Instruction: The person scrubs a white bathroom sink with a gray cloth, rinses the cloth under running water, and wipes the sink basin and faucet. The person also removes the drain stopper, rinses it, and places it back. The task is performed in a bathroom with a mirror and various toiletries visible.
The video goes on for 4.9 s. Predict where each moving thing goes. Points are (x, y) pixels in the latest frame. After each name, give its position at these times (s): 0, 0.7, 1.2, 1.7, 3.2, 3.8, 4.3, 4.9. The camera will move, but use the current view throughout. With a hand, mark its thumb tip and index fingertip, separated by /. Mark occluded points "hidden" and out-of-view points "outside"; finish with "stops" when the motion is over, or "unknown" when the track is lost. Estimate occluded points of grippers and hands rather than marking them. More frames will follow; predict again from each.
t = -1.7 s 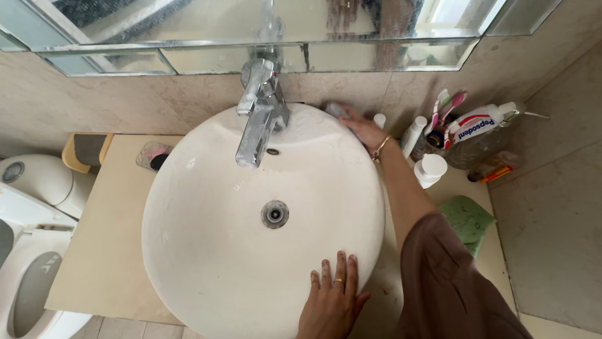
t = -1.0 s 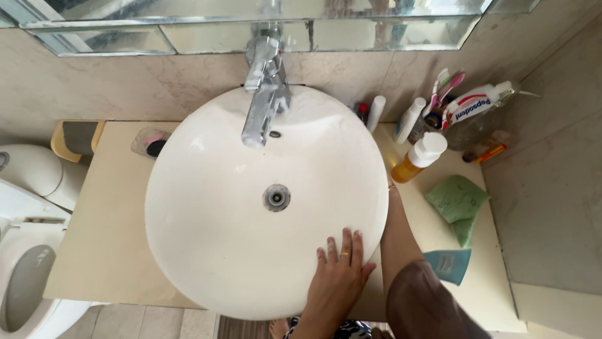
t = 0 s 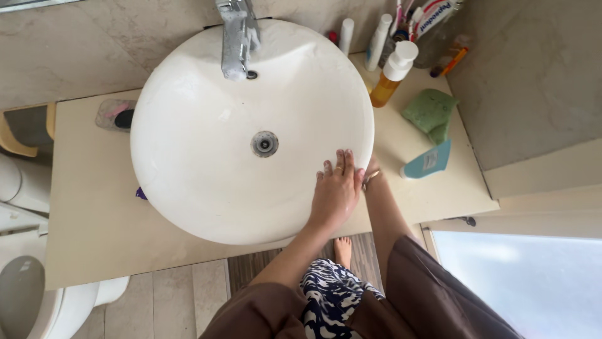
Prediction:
gray cloth: hidden (329, 215) (294, 195) (261, 198) (315, 58) (271, 34) (297, 46) (237, 214)
left hand: (360, 172)/(348, 152) (314, 192)/(309, 201) (227, 189)/(221, 207) (192, 181)/(188, 199) (171, 186)/(172, 178) (177, 181)/(176, 173) (182, 185)/(178, 178) (126, 187)/(148, 180)
right hand: (355, 132)/(337, 127) (345, 186)/(328, 181) (273, 203)/(285, 188) (255, 206)/(253, 200) (298, 71)/(301, 41) (266, 51)/(259, 24) (297, 75)/(284, 51) (231, 234)/(232, 208)

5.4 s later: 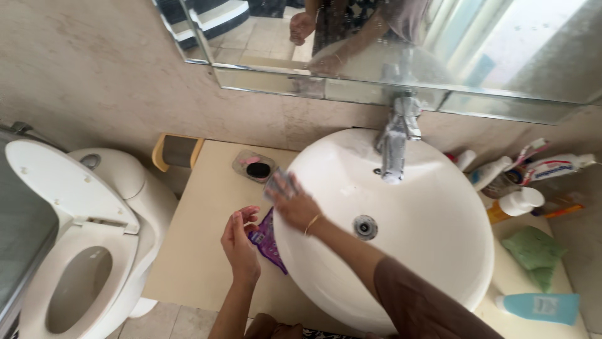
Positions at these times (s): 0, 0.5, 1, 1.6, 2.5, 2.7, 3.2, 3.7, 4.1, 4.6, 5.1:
gray cloth: (279, 186) (347, 134) (293, 167) (332, 297) (451, 191) (466, 187) (461, 171) (509, 282) (512, 252) (433, 123) (434, 143)
left hand: (236, 215)/(253, 210) (198, 215)/(215, 209) (199, 212)/(216, 206) (255, 188)/(270, 187) (318, 185)/(336, 190) (311, 186)/(328, 190) (333, 181)/(348, 188) (409, 160)/(416, 163) (403, 163)/(407, 157) (403, 144)/(414, 144) (405, 155)/(412, 153)
right hand: (280, 206)/(268, 189) (333, 145)/(338, 128) (288, 181)/(286, 168) (339, 323)/(336, 312) (421, 166)/(435, 152) (424, 161)/(439, 146) (444, 171)/(466, 162) (475, 230)/(493, 242) (471, 203)/(489, 213) (404, 123)/(426, 108) (394, 123)/(405, 103)

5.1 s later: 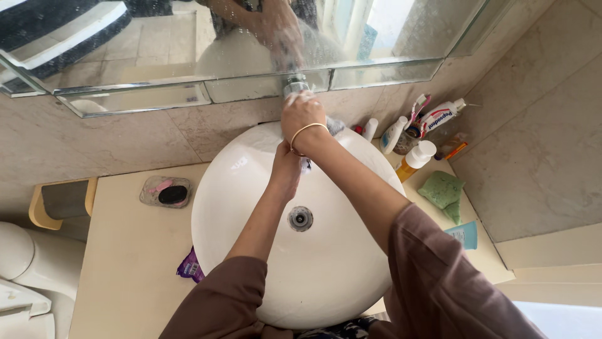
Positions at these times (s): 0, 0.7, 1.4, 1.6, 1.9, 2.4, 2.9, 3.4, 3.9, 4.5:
gray cloth: (332, 124) (321, 165) (332, 150) (344, 173) (310, 193) (294, 186) (297, 197) (299, 200) (306, 194) (312, 198)
left hand: (308, 143)/(314, 140) (256, 156)/(263, 147) (304, 171)/(310, 168) (308, 170)/(313, 174) (296, 170)/(306, 175) (310, 205)/(298, 189) (312, 201)/(309, 205) (309, 202)/(309, 204) (296, 197)/(297, 175) (293, 175)/(302, 171)
right hand: (292, 113)/(297, 92) (300, 124)/(311, 137) (319, 112)/(321, 125) (358, 136)/(341, 144) (327, 165)/(309, 166) (290, 165)/(282, 169) (287, 164)/(293, 177) (297, 169)/(298, 166) (308, 183)/(296, 175) (311, 175)/(306, 184)

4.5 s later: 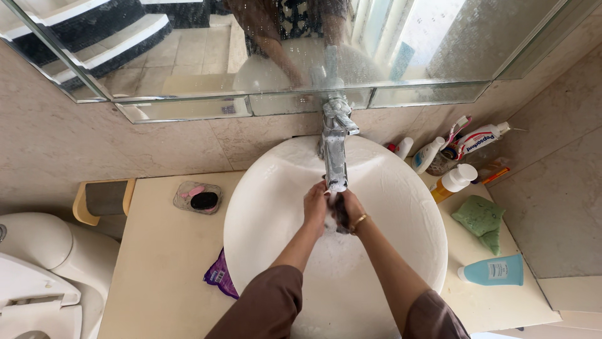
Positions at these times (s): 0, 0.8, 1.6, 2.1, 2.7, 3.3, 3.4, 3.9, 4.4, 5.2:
gray cloth: (339, 212) (312, 206) (266, 212) (253, 211) (254, 211) (257, 208) (257, 210) (233, 199) (211, 239) (209, 241)
left hand: (321, 188)/(329, 184) (313, 204)/(305, 200) (269, 210)/(256, 201) (258, 209)/(245, 202) (257, 212)/(244, 204) (259, 210)/(247, 202) (262, 210)/(248, 202) (235, 201)/(223, 196) (215, 237)/(201, 236) (331, 241)/(332, 238)
right hand: (338, 188)/(332, 197) (339, 184)/(330, 186) (375, 125)/(364, 132) (332, 230)/(327, 229) (331, 229)/(332, 230) (334, 230)/(335, 232) (333, 230)/(334, 228) (336, 233)/(336, 230) (334, 228)/(329, 224) (364, 128)/(367, 108)

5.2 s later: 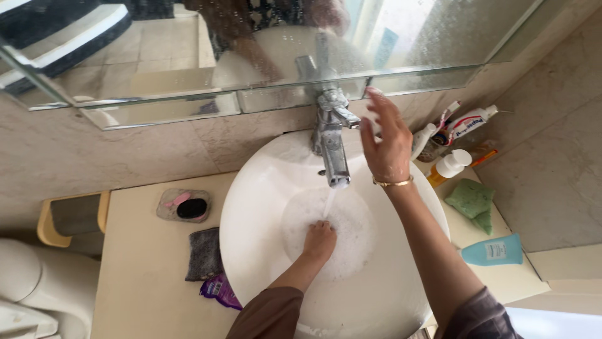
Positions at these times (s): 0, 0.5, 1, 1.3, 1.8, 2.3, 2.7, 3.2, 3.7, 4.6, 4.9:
left hand: (328, 237)/(328, 233) (326, 233)/(326, 234) (320, 234)/(321, 235) (320, 231)/(323, 233) (322, 228)/(323, 232) (327, 233)/(320, 231) (327, 230)/(326, 232) (332, 229)/(327, 234) (314, 232)/(317, 229) (312, 244)/(305, 242) (313, 244)/(304, 242)
right hand: (364, 123)/(366, 103) (348, 145)/(346, 132) (355, 218)/(348, 215) (356, 219)/(349, 218) (339, 233)/(340, 233) (332, 237)/(332, 242) (332, 231)/(327, 235) (337, 232)/(336, 229) (328, 240)/(323, 232) (324, 233)/(320, 231) (323, 234)/(321, 233)

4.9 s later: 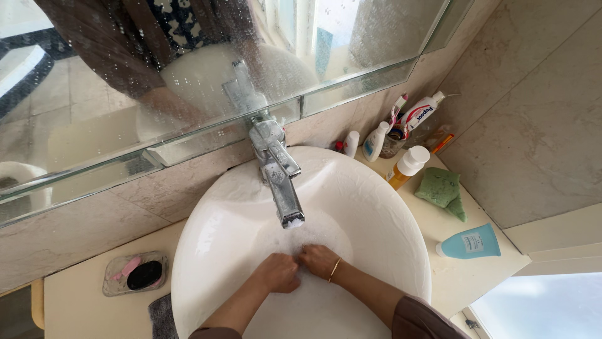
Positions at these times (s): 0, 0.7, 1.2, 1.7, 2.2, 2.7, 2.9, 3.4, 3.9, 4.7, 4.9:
chrome faucet lever handle: (278, 152) (278, 152) (278, 152) (278, 152) (278, 152) (278, 152) (278, 152) (278, 152) (277, 146) (282, 139) (282, 139)
left hand: (293, 279)/(283, 279) (292, 283)/(285, 282) (293, 290)/(284, 286) (295, 290)/(284, 285) (294, 291)/(291, 274) (304, 276)/(294, 253) (306, 272)/(298, 256) (296, 256)/(287, 233) (290, 242)/(287, 231) (280, 234)/(287, 229) (275, 237)/(283, 232)
right hand: (304, 261)/(302, 260) (303, 264)/(305, 260) (304, 265)/(306, 262) (305, 264)/(305, 261) (303, 263)/(299, 252) (307, 262)/(302, 252) (306, 257)/(304, 250) (325, 176)/(325, 163) (289, 180)/(276, 161) (286, 226)/(285, 226) (286, 223)/(283, 224)

